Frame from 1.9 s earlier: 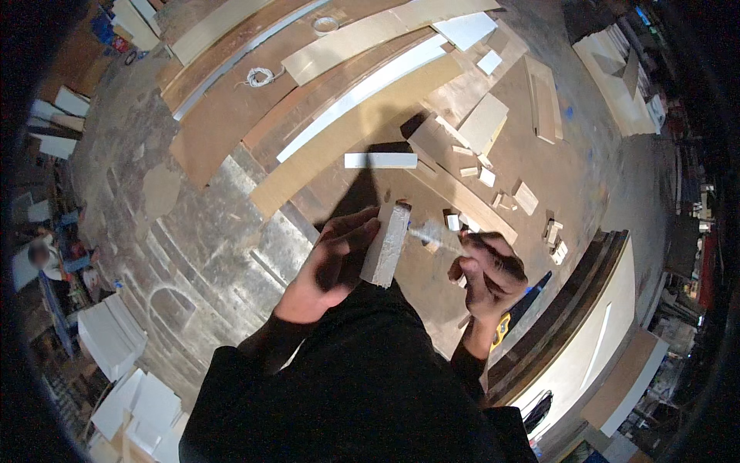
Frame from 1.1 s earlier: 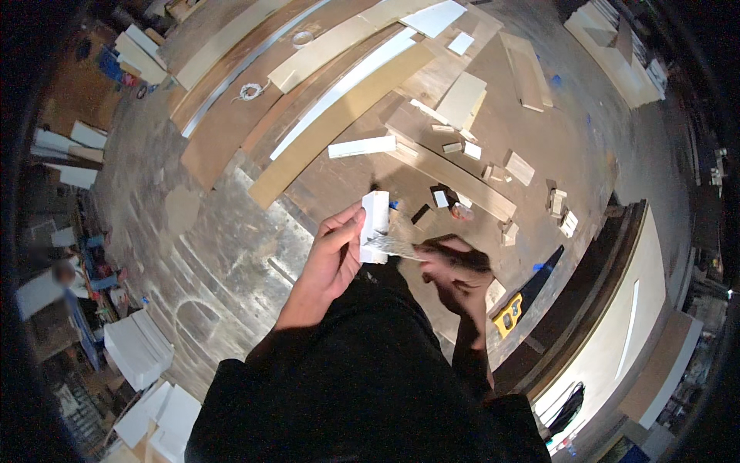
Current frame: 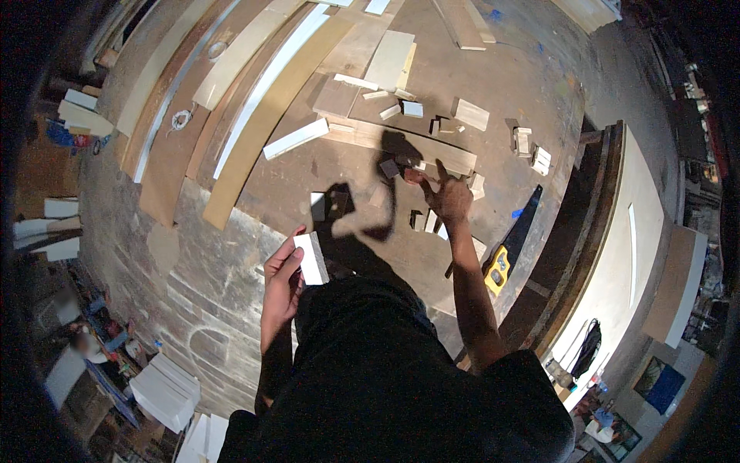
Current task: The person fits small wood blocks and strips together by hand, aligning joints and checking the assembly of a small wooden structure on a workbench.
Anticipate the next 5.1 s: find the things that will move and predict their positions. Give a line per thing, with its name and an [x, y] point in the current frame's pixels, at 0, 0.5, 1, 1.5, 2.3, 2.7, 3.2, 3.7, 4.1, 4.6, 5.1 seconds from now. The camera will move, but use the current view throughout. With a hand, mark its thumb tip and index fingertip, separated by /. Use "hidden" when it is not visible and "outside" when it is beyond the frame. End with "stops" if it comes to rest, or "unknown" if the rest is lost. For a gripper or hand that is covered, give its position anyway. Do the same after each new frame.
white laminated particleboard block: [311, 258] [300, 248] [342, 259] [265, 257] [256, 253] [251, 244] [281, 237] [324, 260] [326, 264] [336, 264] [340, 262]
plywood block: [416, 220] [379, 197] [416, 264] [427, 250] [386, 221] [378, 213] stops
plywood block: [339, 204] [339, 204] [339, 204] [339, 204] [339, 204] [340, 203] [304, 243] [288, 279] [282, 293] [258, 307] [266, 311]
left hand: [305, 250]/[306, 228] [289, 239]/[292, 228] [329, 244]/[337, 226] [249, 248]/[255, 225] [241, 246]/[243, 225] [239, 234]/[240, 216] [270, 226]/[277, 199] [312, 248]/[315, 215] [316, 250]/[318, 222] [319, 242]/[322, 229] [322, 234]/[326, 231]
right hand: [426, 181]/[436, 173] [370, 212]/[384, 181] [415, 310]/[416, 224] [410, 283]/[442, 221] [384, 219]/[389, 202] [341, 216]/[347, 184] [371, 279]/[351, 203] [342, 322]/[371, 213] [343, 325]/[367, 221] [354, 320]/[379, 220] [349, 313]/[377, 227]

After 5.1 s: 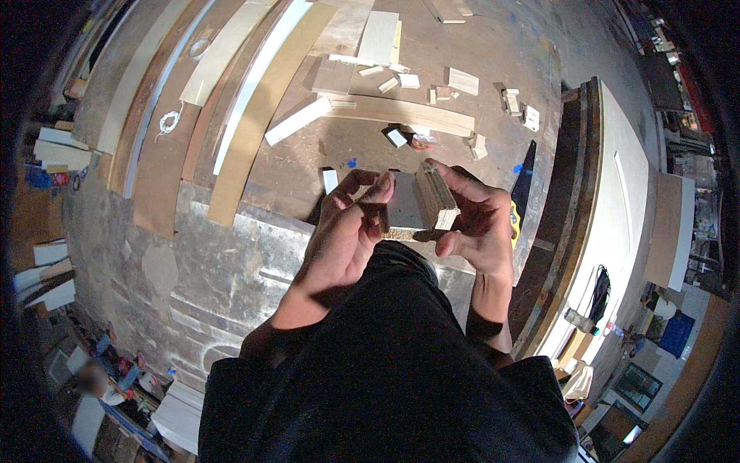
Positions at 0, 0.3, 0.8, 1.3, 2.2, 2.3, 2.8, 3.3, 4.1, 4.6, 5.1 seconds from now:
white laminated particleboard block: [404, 206] [406, 204] [432, 230] [428, 220] [355, 222] [345, 224] [305, 200] [310, 180] [317, 193] [307, 205] [333, 189]
plywood block: [436, 198] [430, 173] [466, 194] [449, 197] [362, 197] [371, 189] [359, 160] stops
left hand: [383, 179]/[382, 178] [390, 180]/[382, 169] [420, 244]/[391, 175] [419, 222]/[392, 167] [348, 216]/[345, 198] [335, 214]/[336, 202] [295, 192]/[302, 176] [300, 168]/[307, 154] [311, 183]/[313, 167] [296, 197]/[297, 187] [325, 178]/[323, 168]
right hand: [424, 255]/[434, 166] [433, 255]/[437, 158] [474, 298]/[452, 178] [473, 295]/[451, 180] [380, 246]/[376, 189] [380, 229]/[377, 190] [383, 162]/[372, 163] [395, 196]/[405, 168] [428, 202]/[432, 183] [402, 206]/[415, 180] [393, 209]/[404, 163]

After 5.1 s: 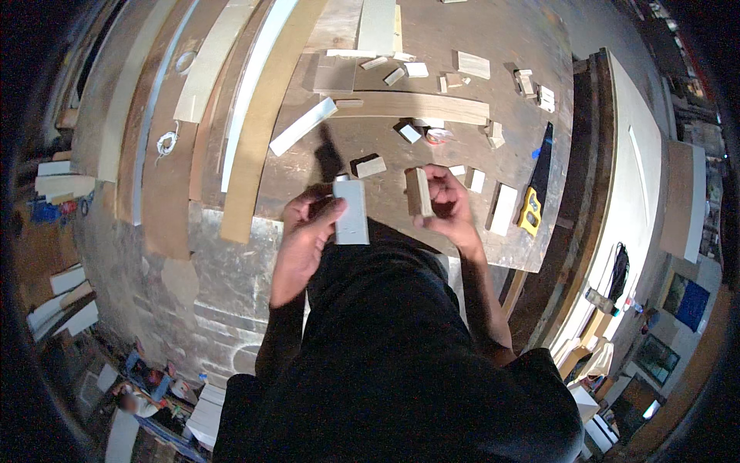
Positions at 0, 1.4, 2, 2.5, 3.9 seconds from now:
white laminated particleboard block: [350, 212] [278, 225] [273, 221] [264, 214] [372, 215]
plywood block: [419, 192] [409, 183] [405, 184] [405, 184] hidden
plywood block: [370, 167] [370, 167] [367, 162] [419, 178] [381, 226]
left hand: [340, 203]/[336, 189] [266, 218]/[268, 207] [261, 215]/[262, 203] [252, 207]/[255, 199] [352, 193]/[345, 163]
right hand: [415, 222]/[421, 169] [411, 195]/[418, 167] [357, 168]/[381, 146] [415, 190]/[426, 166] [400, 241]/[405, 168]

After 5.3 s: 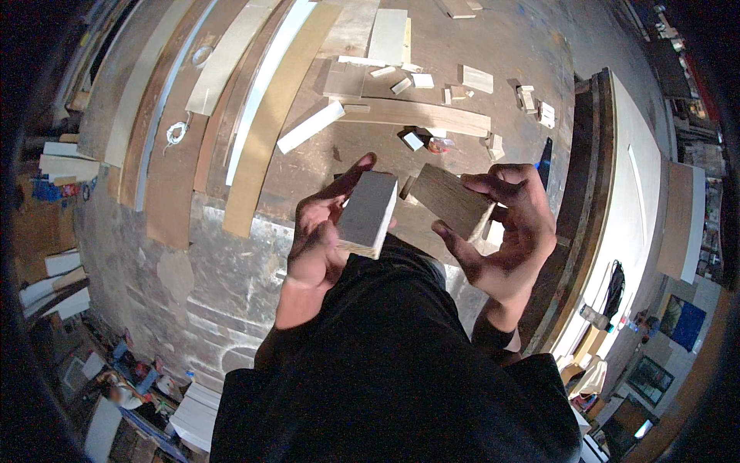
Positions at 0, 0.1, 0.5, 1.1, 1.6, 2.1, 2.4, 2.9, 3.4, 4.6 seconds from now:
white laminated particleboard block: [368, 212] [376, 209] [394, 214] [394, 225] [390, 217] [393, 219] [407, 225] [417, 232] [416, 231] [406, 225]
plywood block: [451, 201] [437, 202] [427, 216] [427, 222] [413, 216] [426, 207] [450, 210] [459, 215] [458, 217] [448, 210]
left hand: [326, 215]/[370, 181] [352, 231]/[370, 163] [366, 209]/[376, 172] [372, 216]/[388, 194] [372, 223]/[379, 193] [396, 250]/[360, 164] [424, 288]/[373, 155] [431, 286]/[390, 154] [429, 287]/[387, 160] [420, 272]/[379, 172]
right hand: [441, 228]/[463, 183] [443, 227]/[457, 184] [425, 234]/[435, 190] [420, 241]/[430, 194] [410, 289]/[426, 189] [436, 262]/[437, 202] [445, 281]/[453, 201] [458, 283]/[459, 203] [458, 293]/[460, 209] [449, 278]/[455, 205]

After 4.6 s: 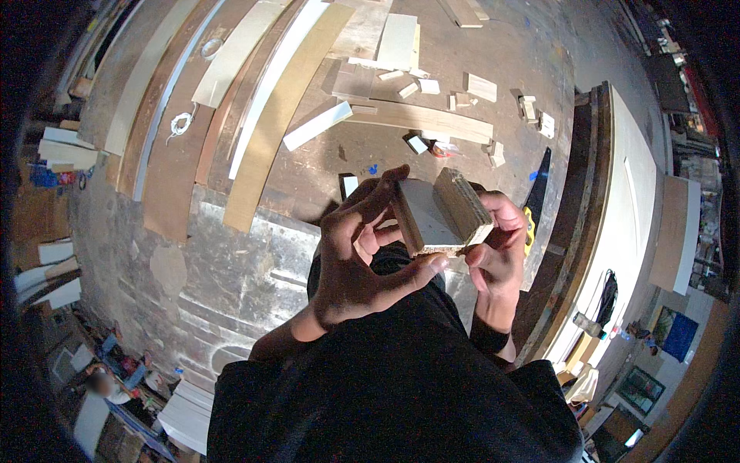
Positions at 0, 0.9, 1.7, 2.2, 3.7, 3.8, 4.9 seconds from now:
white laminated particleboard block: [427, 216] [427, 207] [437, 219] [441, 227] [391, 255] [392, 256] [459, 229]
plywood block: [464, 206] [463, 199] [474, 210] [482, 215] [434, 254] [435, 256] [479, 218]
left hand: [438, 262]/[402, 166] [440, 249]/[408, 154] [452, 269]/[417, 156] [452, 273]/[423, 162] [402, 293]/[381, 212] [402, 295]/[382, 214] [463, 252]/[454, 198]
right hand: [464, 270]/[469, 202] [465, 261]/[469, 194] [467, 254]/[464, 186] [488, 268]/[465, 191] [438, 282]/[449, 239] [440, 283]/[453, 241] [481, 266]/[477, 212]

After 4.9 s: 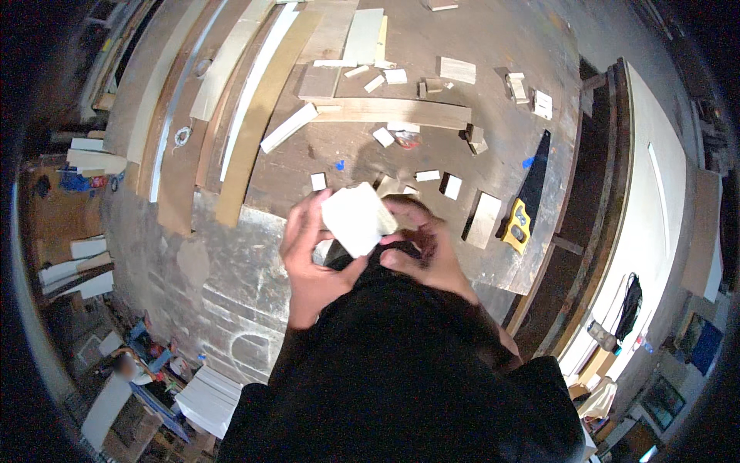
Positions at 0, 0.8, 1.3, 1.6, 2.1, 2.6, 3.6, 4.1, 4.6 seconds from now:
white laminated particleboard block: [349, 221] [369, 217] [363, 211] [365, 215] [415, 234] [367, 217] [371, 220] [383, 202] [376, 215]
plywood block: [376, 208] [379, 195] [364, 188] [366, 188] [396, 206] [372, 192] [403, 213] [418, 199] [415, 217]
left hand: [366, 245]/[331, 188] [357, 253]/[335, 175] [345, 225]/[343, 185] [361, 262]/[342, 172] [396, 295]/[367, 202] [346, 236]/[344, 190] [332, 203]/[366, 182] [380, 249]/[355, 161] [387, 270]/[354, 157]
right hand: [376, 262]/[382, 203] [379, 245]/[390, 174] [376, 242]/[397, 158] [381, 240]/[398, 157] [446, 239]/[399, 171] [382, 261]/[419, 171] [391, 271]/[395, 182] [400, 252]/[414, 172] [391, 275]/[411, 177]

